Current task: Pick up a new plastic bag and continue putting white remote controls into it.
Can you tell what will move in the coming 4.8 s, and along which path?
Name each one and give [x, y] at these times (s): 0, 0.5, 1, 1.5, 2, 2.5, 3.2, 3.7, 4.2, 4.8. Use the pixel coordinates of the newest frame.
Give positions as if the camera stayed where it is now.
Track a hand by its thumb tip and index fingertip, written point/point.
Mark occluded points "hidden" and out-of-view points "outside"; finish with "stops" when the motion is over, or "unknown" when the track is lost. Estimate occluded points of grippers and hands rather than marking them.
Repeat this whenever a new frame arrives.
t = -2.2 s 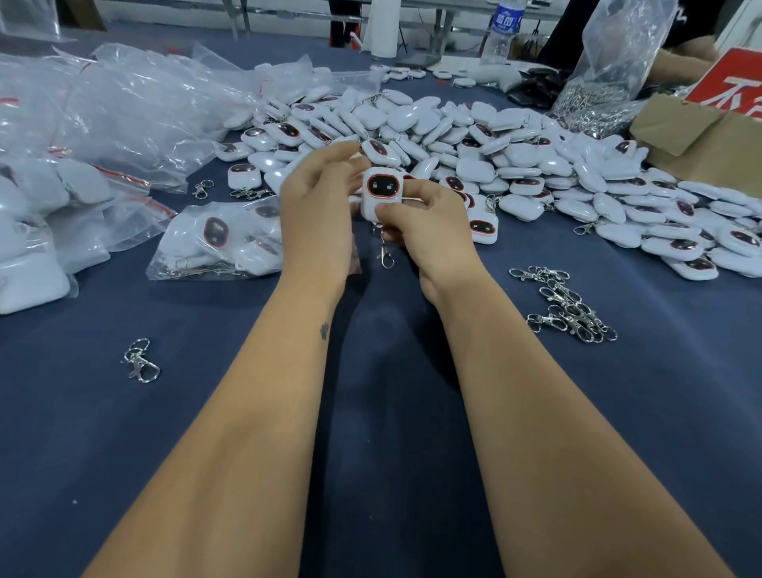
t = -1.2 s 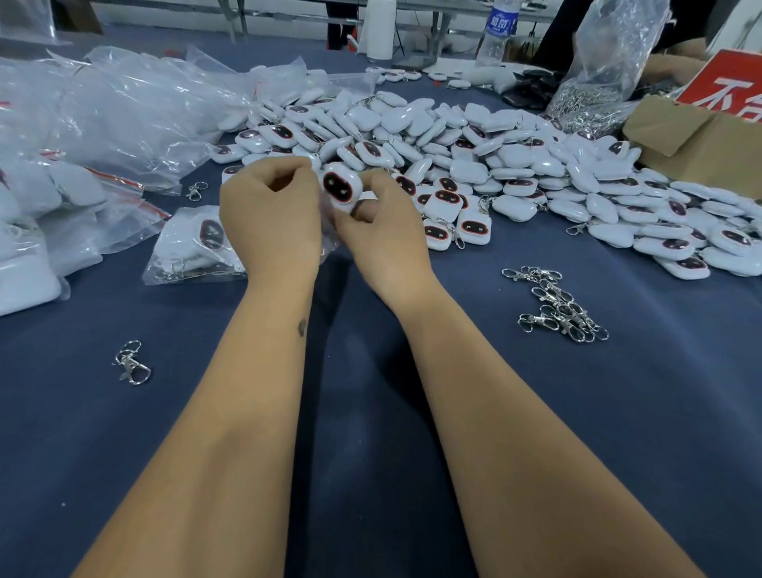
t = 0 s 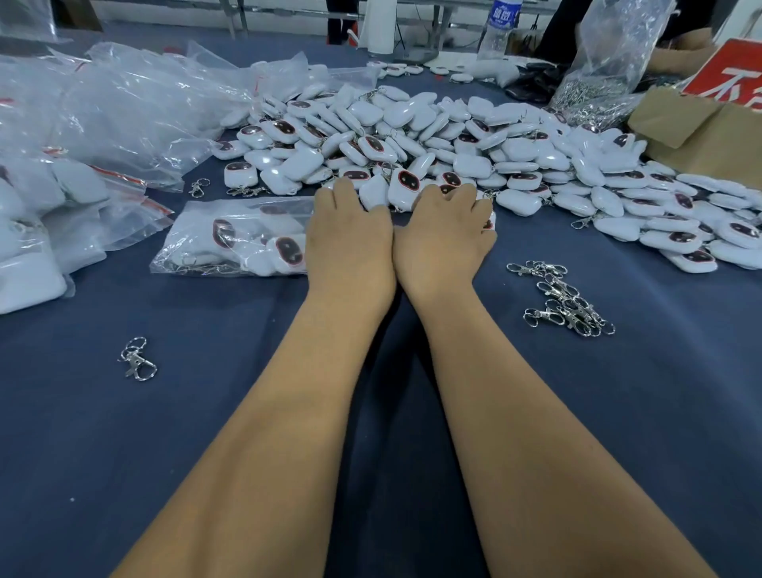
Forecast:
clear zip bag filled with remotes: [244, 238] [208, 243] stops
white keychain remote control: [281, 254] [239, 256] [246, 259] [246, 259] [246, 259] [246, 259] [246, 259] [246, 259] [246, 259] hidden
white keychain remote control: [441, 201] [443, 177] [379, 188] [355, 185] [377, 190] [375, 196] [371, 194] [367, 183] [371, 183] [395, 176]
left hand: [369, 226]/[367, 212] [332, 226]/[314, 220] [369, 186]/[369, 176] [361, 185]/[348, 162] [372, 202]/[382, 177] [371, 192]/[380, 185] [365, 189]/[374, 179] [363, 189]/[377, 174] [366, 189]/[380, 182] [304, 232]/[317, 205]
right hand: [408, 225]/[424, 206] [439, 174]/[440, 148] [385, 191]/[394, 158] [369, 193]/[370, 184] [382, 192]/[370, 181] [382, 195]/[370, 190] [376, 195]/[366, 185] [362, 208]/[364, 193] [372, 204]/[371, 196] [384, 195]/[395, 182]

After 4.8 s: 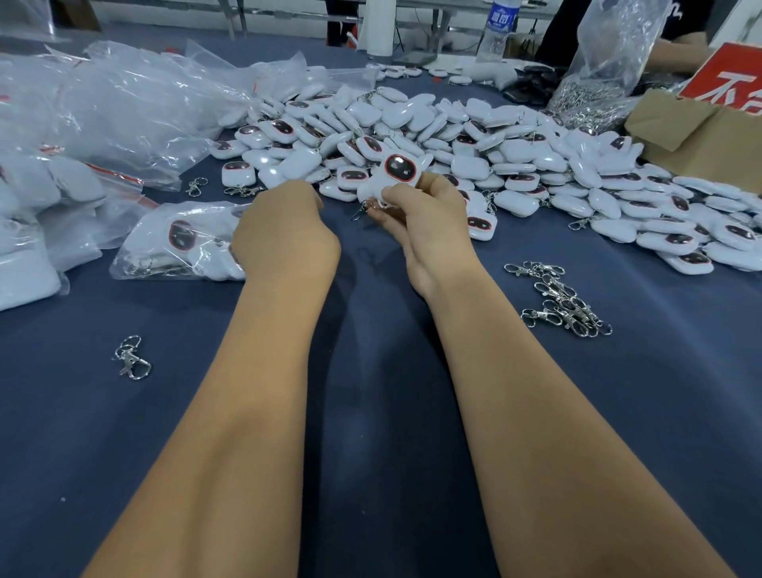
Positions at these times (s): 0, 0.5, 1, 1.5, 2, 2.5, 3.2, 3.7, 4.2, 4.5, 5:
clear zip bag filled with remotes: [202, 242] [221, 239] [219, 241] [226, 242] [224, 238] stops
white keychain remote control: [393, 175] [400, 159] [352, 192] hidden hidden hidden hidden hidden hidden hidden hidden
white keychain remote control: [456, 205] [456, 205] [456, 205] [456, 205] [419, 205] [377, 196] [371, 204] [367, 202] [368, 204] [379, 202] [384, 193]
left hand: [301, 232]/[314, 205] [324, 180]/[324, 150] [320, 165]/[339, 144] [329, 170]/[346, 148] [318, 191]/[311, 170] [369, 207]/[387, 182] [370, 199]/[385, 170] [366, 200]/[378, 174] [359, 189]/[379, 173] [332, 176]/[382, 174] [379, 193]/[401, 180]
right hand: [382, 195]/[392, 182] [377, 166]/[379, 159] [340, 220]/[334, 182] [359, 200]/[345, 207] [410, 221]/[410, 184] [380, 198]/[366, 183] [379, 197]/[364, 186] [371, 221]/[352, 194] [371, 230]/[361, 189] [375, 228]/[368, 188] [378, 218]/[371, 190]

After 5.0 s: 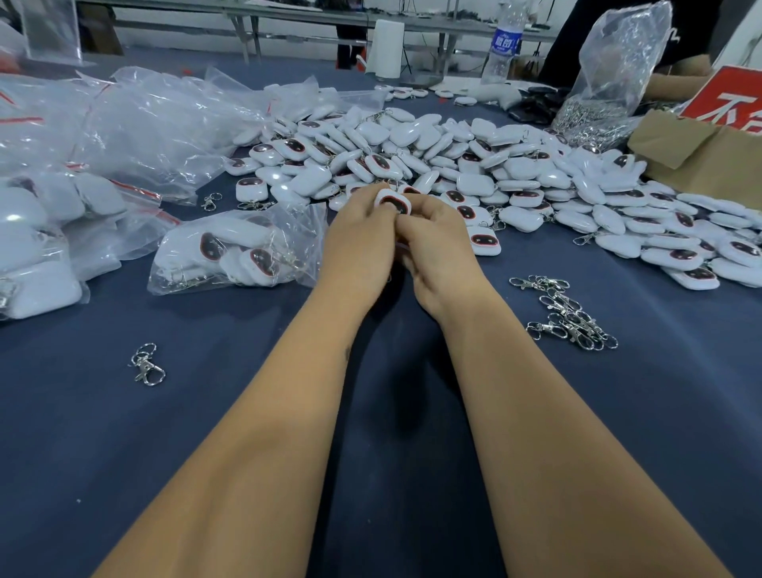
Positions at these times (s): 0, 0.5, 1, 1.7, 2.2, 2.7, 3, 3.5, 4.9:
clear zip bag filled with remotes: [236, 249] [220, 251] [248, 247] [352, 229] [371, 204] [370, 208] [377, 208] [365, 202] [374, 212]
left hand: [387, 209]/[408, 196] [325, 232]/[319, 241] [343, 182]/[361, 194] [423, 242]/[431, 188] [342, 142]/[370, 153] [320, 139]/[349, 196] [337, 138]/[356, 186] [315, 128]/[341, 183] [316, 135]/[348, 189]
right hand: [385, 233]/[379, 206] [377, 221]/[391, 195] [359, 213]/[366, 207] [426, 207]/[416, 206] [419, 201]/[412, 180] [422, 178]/[421, 179] [433, 180]/[440, 179] [426, 172]/[424, 175] [407, 178]/[405, 178]

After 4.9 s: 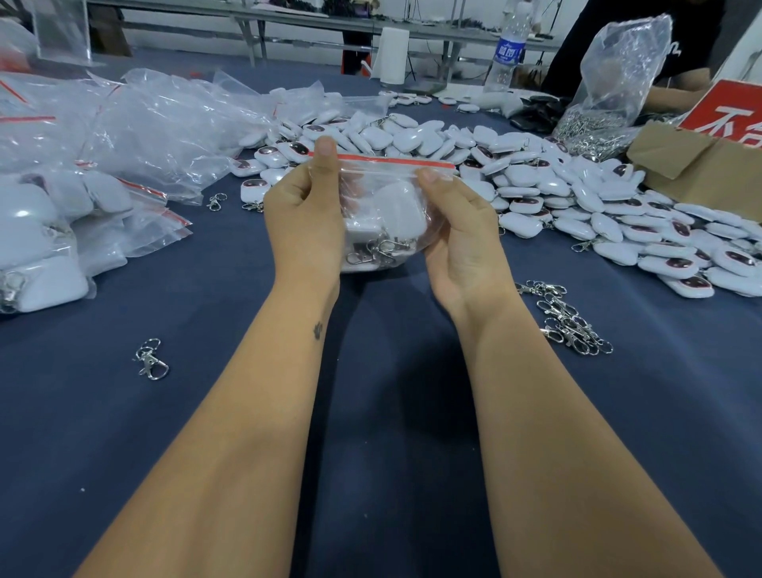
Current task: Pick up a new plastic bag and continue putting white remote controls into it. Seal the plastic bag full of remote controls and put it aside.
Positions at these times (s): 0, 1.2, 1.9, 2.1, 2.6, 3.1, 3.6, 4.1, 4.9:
clear zip bag filled with remotes: [376, 214] [393, 223] [392, 222] [392, 222] [394, 224] [393, 222] [392, 212] [386, 183] outside
left hand: [322, 138]/[352, 192] [388, 182]/[388, 181] [385, 182]/[385, 187] [379, 176]/[383, 191] [387, 180]/[390, 192] [379, 180]/[392, 184] [360, 157]/[381, 171] [357, 169]/[383, 170] outside
right hand: [409, 182]/[408, 182] [392, 193]/[397, 184] [395, 191]/[399, 179] [393, 194]/[396, 186] [390, 195]/[393, 188] [403, 183]/[389, 186] [407, 178]/[390, 184] [413, 165]/[397, 168] [170, 232]/[157, 209]

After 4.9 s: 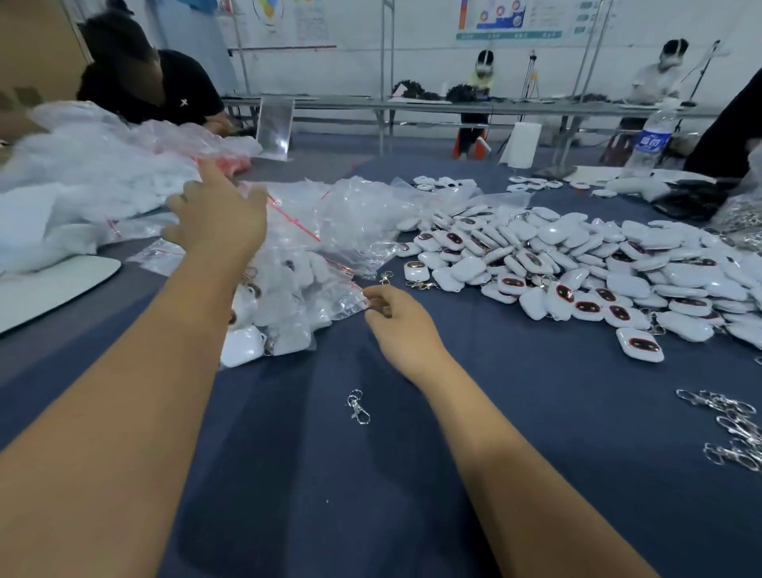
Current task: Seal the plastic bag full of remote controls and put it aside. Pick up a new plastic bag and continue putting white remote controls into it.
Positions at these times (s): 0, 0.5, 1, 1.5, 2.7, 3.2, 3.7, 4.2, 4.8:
clear empty zip bag: [363, 232] [363, 232] [375, 236] [524, 263] [478, 303] [434, 293] [427, 307] stops
white keychain remote control: [641, 346] [641, 346] [641, 346] [641, 346] [641, 346] [597, 324] [555, 303] [533, 304] [520, 310]
left hand: [251, 188]/[216, 175] [402, 287]/[417, 274] [385, 278]/[389, 270] [477, 272]/[484, 258] [541, 307]/[542, 299] [481, 319]/[463, 306] [512, 307]/[530, 303] [543, 315]/[549, 315] [520, 312]/[538, 303]
right hand: [369, 308]/[358, 289] [386, 342]/[382, 346] [469, 304]/[451, 300] [563, 293]/[562, 270] [529, 302]/[518, 320] [594, 333]/[610, 317] [590, 300]/[581, 294] [557, 292]/[546, 280] [534, 317]/[523, 303]

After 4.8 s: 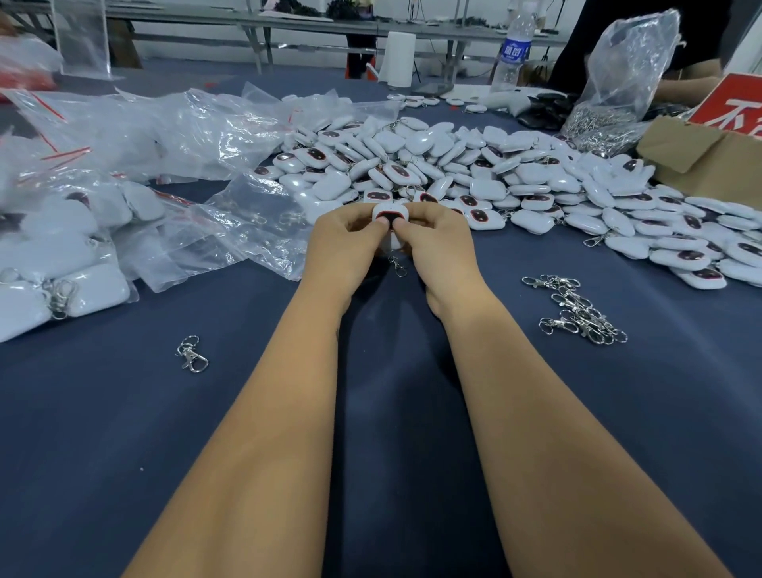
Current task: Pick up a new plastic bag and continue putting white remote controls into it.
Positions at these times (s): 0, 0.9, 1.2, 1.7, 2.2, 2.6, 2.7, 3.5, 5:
clear empty zip bag: [262, 224] [262, 224] [262, 224] [262, 224] [248, 214] [276, 235] [276, 236] [286, 222] [284, 217]
white keychain remote control: [389, 224] [388, 224] [386, 220] [392, 214] [411, 203] [420, 191] [407, 196] [405, 206] hidden
left hand: [382, 222]/[398, 208] [380, 221]/[396, 210] [377, 217]/[390, 207] [384, 212]/[392, 200] [328, 220]/[325, 203] [351, 237]/[355, 255] [357, 241]/[358, 257] [352, 217]/[361, 213] [354, 189]/[362, 187]
right hand: [398, 226]/[387, 213] [395, 220]/[387, 209] [393, 217]/[382, 207] [391, 230]/[380, 215] [405, 219]/[410, 203] [405, 199]/[407, 188] [393, 205]/[397, 195] [388, 219]/[396, 210] [370, 237]/[349, 231]

